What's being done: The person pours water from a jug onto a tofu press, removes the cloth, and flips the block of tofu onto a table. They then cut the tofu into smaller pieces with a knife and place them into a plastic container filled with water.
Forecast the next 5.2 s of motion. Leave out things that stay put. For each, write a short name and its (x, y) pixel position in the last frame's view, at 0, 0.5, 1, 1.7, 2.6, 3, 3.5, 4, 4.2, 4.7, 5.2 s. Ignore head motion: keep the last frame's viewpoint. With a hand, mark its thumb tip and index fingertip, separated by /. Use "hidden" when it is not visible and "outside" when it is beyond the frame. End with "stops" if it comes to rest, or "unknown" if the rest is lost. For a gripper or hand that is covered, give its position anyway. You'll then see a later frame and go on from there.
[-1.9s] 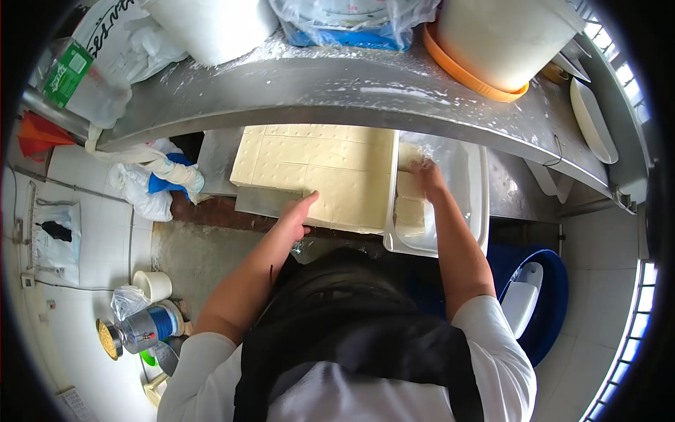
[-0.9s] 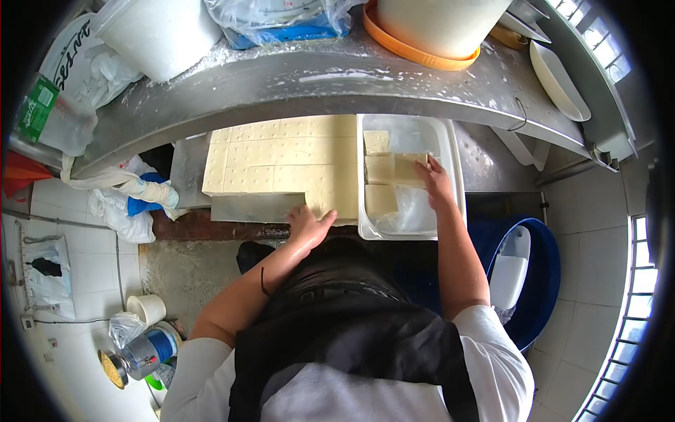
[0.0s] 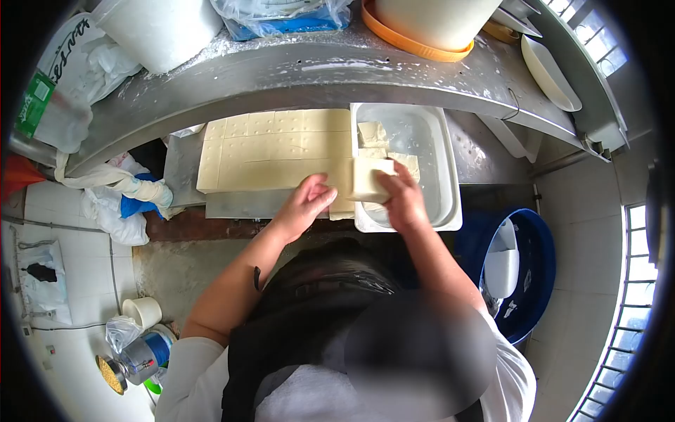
tofu block: (371, 179) (397, 191) (409, 204) stops
tofu block: (342, 204) (342, 204) (326, 216) (371, 158) (394, 127) stops
tofu block: (208, 177) (208, 177) (208, 177) (208, 177) (208, 177) (209, 192) (210, 195) (270, 163) (380, 153) (413, 131) (420, 124)
tofu block: (228, 176) (228, 176) (228, 176) (228, 176) (228, 176) (228, 176) (228, 176) (228, 176) (228, 176) (231, 191) (234, 193)
left hand: (323, 185)/(326, 179) (273, 234)/(262, 200) (260, 231)/(255, 207) (270, 212)/(274, 217) (278, 221)/(286, 232) (211, 163)/(204, 167) (210, 181)/(210, 187) (230, 162)/(238, 155) (227, 174)/(213, 174) (236, 177)/(230, 186) (222, 184)/(229, 180)
right hand: (381, 172)/(386, 159) (401, 188)/(410, 184) (328, 224)/(352, 207) (370, 150)/(383, 139) (380, 127)/(376, 134) (313, 188)/(311, 174) (315, 192)/(316, 178) (276, 156)/(284, 141) (383, 144)/(392, 138) (417, 127)/(423, 123) (397, 164)/(408, 154)

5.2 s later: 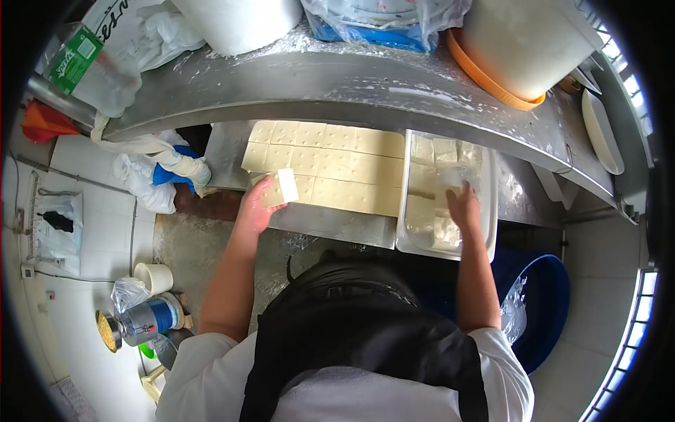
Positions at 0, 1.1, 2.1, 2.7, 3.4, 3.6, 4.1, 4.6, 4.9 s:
tofu block: (280, 188) (455, 180) (448, 175) stops
tofu block: (303, 190) (304, 190) (484, 176) (470, 176) stops
tofu block: (327, 193) (327, 193) (335, 189) (321, 200) (482, 204) (474, 202) stops
tofu block: (355, 197) (355, 197) (355, 197) (355, 197) (360, 193) (361, 194) (353, 197) (479, 226) (466, 224)
left hand: (268, 176)/(275, 173) (312, 179)/(304, 179) (347, 185)/(325, 180) (320, 186)/(320, 183) (369, 195)/(341, 188) (379, 185)/(358, 187) (353, 184)/(361, 185) (341, 227)/(336, 199) (311, 229)/(324, 199)
right hand: (442, 188)/(454, 180) (448, 177)/(454, 169) (488, 172)/(489, 168) (461, 175)/(474, 169) (484, 204)/(495, 205) (471, 209)/(488, 204) (429, 201)/(444, 185) (485, 218)/(494, 211) (465, 220)/(475, 213)

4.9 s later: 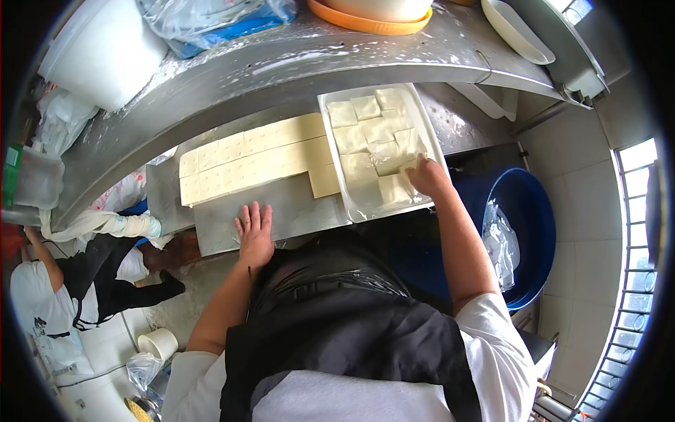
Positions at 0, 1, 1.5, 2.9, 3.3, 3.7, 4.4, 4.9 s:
tofu block: (324, 180) (310, 193) (371, 179) hidden hidden hidden hidden hidden
tofu block: (190, 190) (190, 190) (190, 190) (190, 190) (190, 190) (190, 190) (196, 193) (185, 204)
left hand: (267, 237)/(266, 203) (298, 186)/(304, 191) (324, 180)/(325, 165) (248, 236)/(257, 236) (266, 239)/(274, 239) (267, 200)/(272, 207) (196, 182)/(188, 191) (176, 197)/(181, 194)
right hand: (410, 168)/(418, 157) (301, 200)/(322, 178) (373, 169)/(372, 156) (357, 185)/(354, 159) (357, 182)/(353, 162) (374, 128)/(371, 133) (306, 190)/(297, 167) (290, 183)/(288, 158)

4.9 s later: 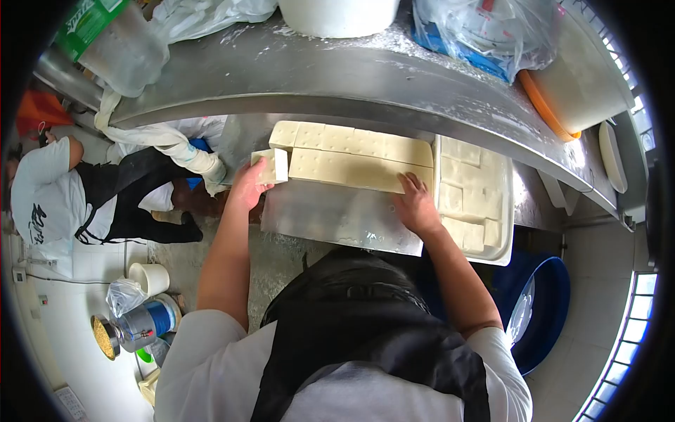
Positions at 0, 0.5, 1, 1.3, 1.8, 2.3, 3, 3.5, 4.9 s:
tofu block: (270, 166) (458, 189) (451, 166) (455, 162) stops
tofu block: (304, 165) (281, 159) (306, 163) (299, 176) (448, 199) (448, 192) stops
tofu block: (331, 168) (331, 168) (331, 168) (331, 168) (305, 161) (336, 167) (464, 186) (473, 170) (479, 170)
tofu block: (359, 172) (359, 172) (359, 172) (359, 172) (359, 172) (359, 172) (359, 172) (361, 167) (474, 197)
left hand: (265, 155)/(269, 154) (304, 145)/(290, 145) (314, 153)/(304, 157) (300, 165)/(301, 163) (321, 151)/(305, 150) (344, 157)/(334, 161) (375, 155)/(370, 157) (378, 152)/(355, 158) (343, 247)/(348, 201)
right hand: (393, 195)/(400, 171) (468, 182)/(464, 175) (459, 172)/(459, 168) (448, 171)/(458, 161) (458, 192)/(461, 185) (457, 195)/(464, 188) (479, 183)/(474, 177) (475, 170)/(479, 167) (480, 197)/(489, 194)

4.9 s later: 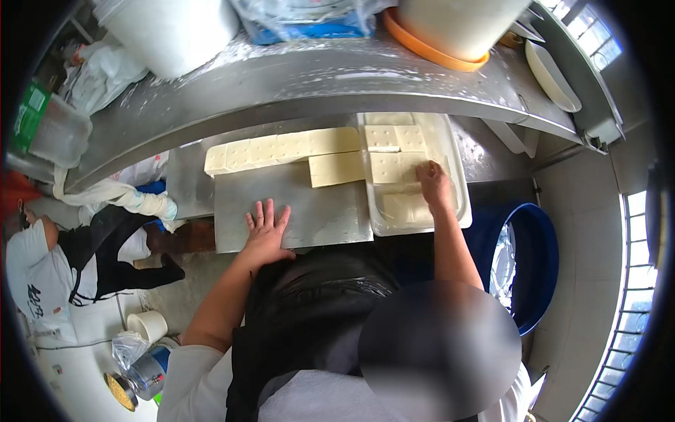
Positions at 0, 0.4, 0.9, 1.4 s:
tofu block: (324, 170) (324, 170) (315, 178) (292, 189)
left hand: (292, 250)/(285, 206) (267, 247)/(264, 212) (324, 175)/(308, 175) (292, 176)/(296, 175)
right hand: (419, 165)/(430, 159) (338, 187)/(350, 169) (335, 178)/(354, 172) (332, 186)/(352, 167)

